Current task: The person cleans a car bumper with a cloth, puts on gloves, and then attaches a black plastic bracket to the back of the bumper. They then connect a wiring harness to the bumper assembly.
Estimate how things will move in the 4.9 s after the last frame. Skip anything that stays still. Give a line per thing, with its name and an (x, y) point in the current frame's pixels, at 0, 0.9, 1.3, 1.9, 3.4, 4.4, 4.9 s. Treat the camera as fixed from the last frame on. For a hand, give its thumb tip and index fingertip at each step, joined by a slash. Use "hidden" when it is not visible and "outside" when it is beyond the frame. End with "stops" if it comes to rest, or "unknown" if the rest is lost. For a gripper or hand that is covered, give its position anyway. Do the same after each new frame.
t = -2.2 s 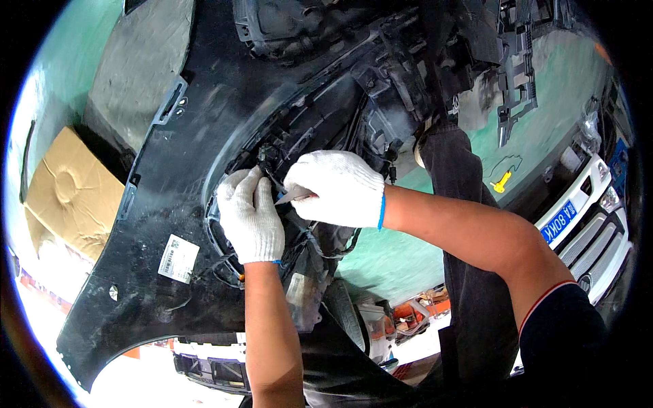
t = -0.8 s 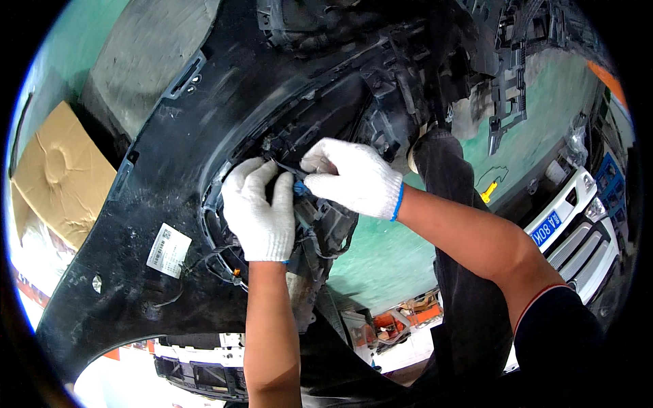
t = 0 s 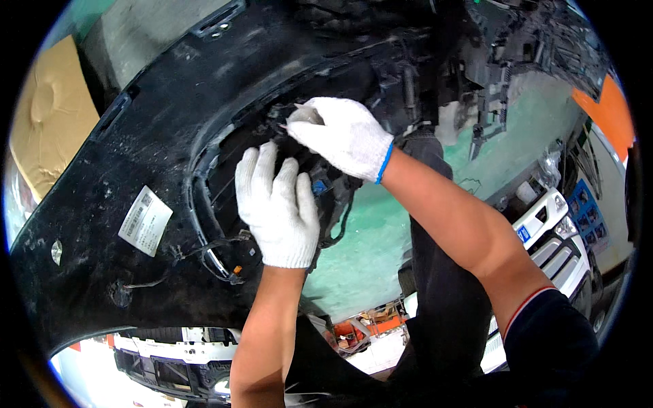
large black plastic bumper bracket: (480, 56) (480, 56) (486, 47) (464, 88) (393, 113) (384, 87) (374, 79)
red and black utility knife: (305, 113) (407, 217) (416, 205) (478, 163) (460, 142) (454, 138) (450, 136)
left hand: (300, 176)/(293, 161) (438, 92)/(404, 71) (417, 64)/(415, 57) (409, 205)/(403, 198) (367, 204)/(348, 174) (379, 177)/(358, 164) (384, 169)/(371, 171)
right hand: (294, 132)/(302, 124) (407, 171)/(402, 175) (424, 157)/(415, 158) (487, 143)/(481, 145) (440, 169)/(444, 151) (386, 156)/(386, 152) (379, 148)/(381, 145)

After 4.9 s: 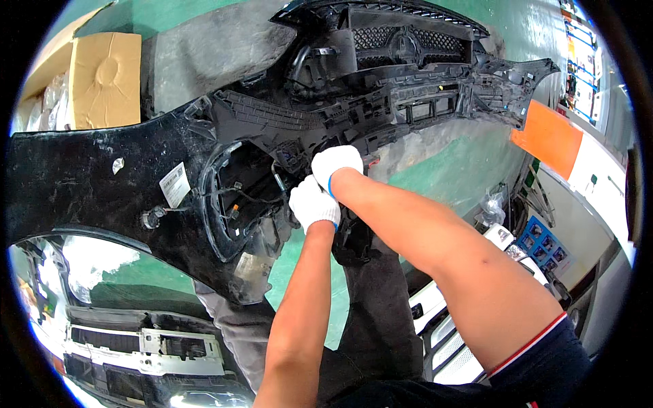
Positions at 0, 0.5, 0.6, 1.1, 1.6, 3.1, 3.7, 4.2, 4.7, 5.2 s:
large black plastic bumper bracket: (324, 129) (327, 132) (325, 133) (333, 131) (321, 136) (323, 133) (319, 132) (314, 135) (330, 135) (345, 145)
red and black utility knife: (370, 162) hidden hidden hidden (364, 161) hidden (359, 160) (349, 160) (353, 155) (406, 193)
left hand: (327, 182)/(318, 185) (314, 187)/(309, 179) (313, 187)/(308, 178) (309, 189)/(302, 179) (309, 186)/(303, 179) (306, 190)/(298, 181) (310, 188)/(306, 186) (319, 180)/(322, 185) (313, 189)/(306, 176) (306, 193)/(295, 180)
right hand: (324, 170)/(326, 170) (324, 169)/(323, 169) (324, 169)/(320, 168) (327, 170)/(317, 170) (321, 175)/(319, 171) (326, 171)/(313, 169) (313, 173)/(314, 172) (306, 172)/(310, 170) (356, 161)/(355, 157) (404, 196)/(409, 193)

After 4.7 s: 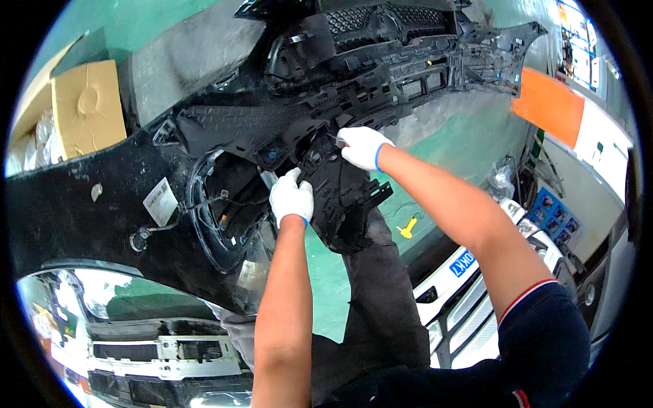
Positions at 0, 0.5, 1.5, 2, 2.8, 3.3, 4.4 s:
large black plastic bumper bracket: (314, 124) (320, 135) (346, 123) (346, 103) (332, 72) (352, 80) (325, 65)
wiring harness with blue connector: (271, 155) (271, 155) (269, 174) (244, 239) (260, 234) (295, 213) (294, 249)
red and black utility knife: (341, 143) (405, 175) hidden hidden hidden hidden hidden
left hand: (303, 182)/(295, 170) (295, 187)/(284, 176) (304, 225)/(276, 198) (294, 261)/(274, 246) (294, 254)/(284, 238) (269, 193)/(276, 206) (318, 191)/(314, 180)
right hand: (344, 149)/(343, 144) (404, 178)/(409, 175) (390, 142)/(384, 143) (389, 114)/(383, 115) (383, 97)/(378, 103) (403, 102)/(397, 101) (376, 80)/(369, 83)

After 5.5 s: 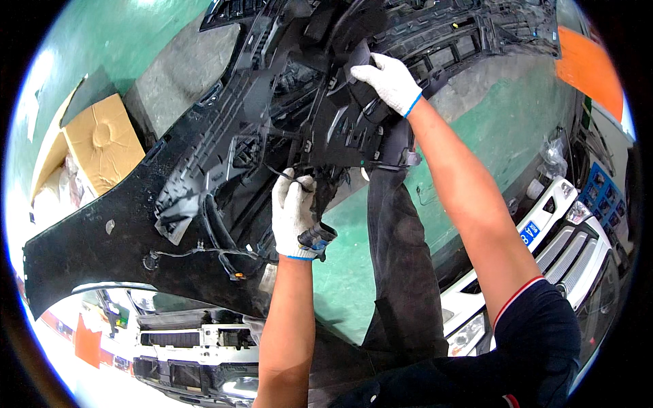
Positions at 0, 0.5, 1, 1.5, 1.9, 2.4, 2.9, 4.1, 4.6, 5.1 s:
large black plastic bumper bracket: (311, 87) (295, 93) (293, 88) (296, 89) (294, 85) (300, 85) (304, 82) (308, 88) (303, 91) (299, 103)
wiring harness with blue connector: (317, 240) (341, 224) (330, 206) (330, 188) (323, 164) (322, 162) (313, 166) (310, 172) (314, 177) (324, 176)
left hand: (294, 186)/(289, 172) (313, 170)/(294, 156) (294, 165)/(289, 157) (297, 163)/(295, 158) (286, 164)/(286, 159) (282, 163)/(286, 159) (280, 158)/(287, 154) (284, 168)/(282, 154) (292, 170)/(284, 153) (311, 168)/(281, 154)
right hand: (353, 70)/(354, 67) (335, 80)/(335, 75) (332, 84)/(330, 79) (337, 89)/(335, 85) (335, 90)/(334, 85) (339, 96)/(337, 90) (340, 100)/(340, 91) (330, 104)/(338, 101) (328, 101)/(334, 99) (333, 104)/(341, 92)

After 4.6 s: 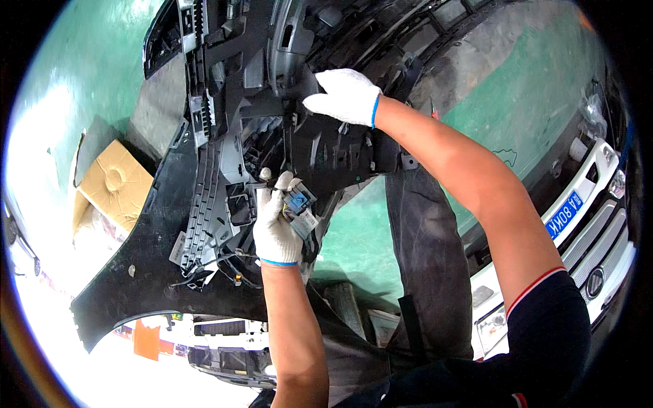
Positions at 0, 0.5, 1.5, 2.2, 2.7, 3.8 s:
large black plastic bumper bracket: (273, 100) (274, 114) stops
wiring harness with blue connector: (297, 201) (313, 195) (281, 187) stops
left hand: (276, 194)/(271, 171) (299, 185)/(271, 170) (351, 257)/(356, 249) (330, 266)/(287, 233) (309, 280)/(283, 259) (302, 289)/(273, 266)
right hand: (306, 103)/(318, 94) (313, 104)/(324, 84) (370, 143)/(360, 163) (330, 260)/(315, 253) (296, 279)/(296, 272) (291, 303)/(291, 288)

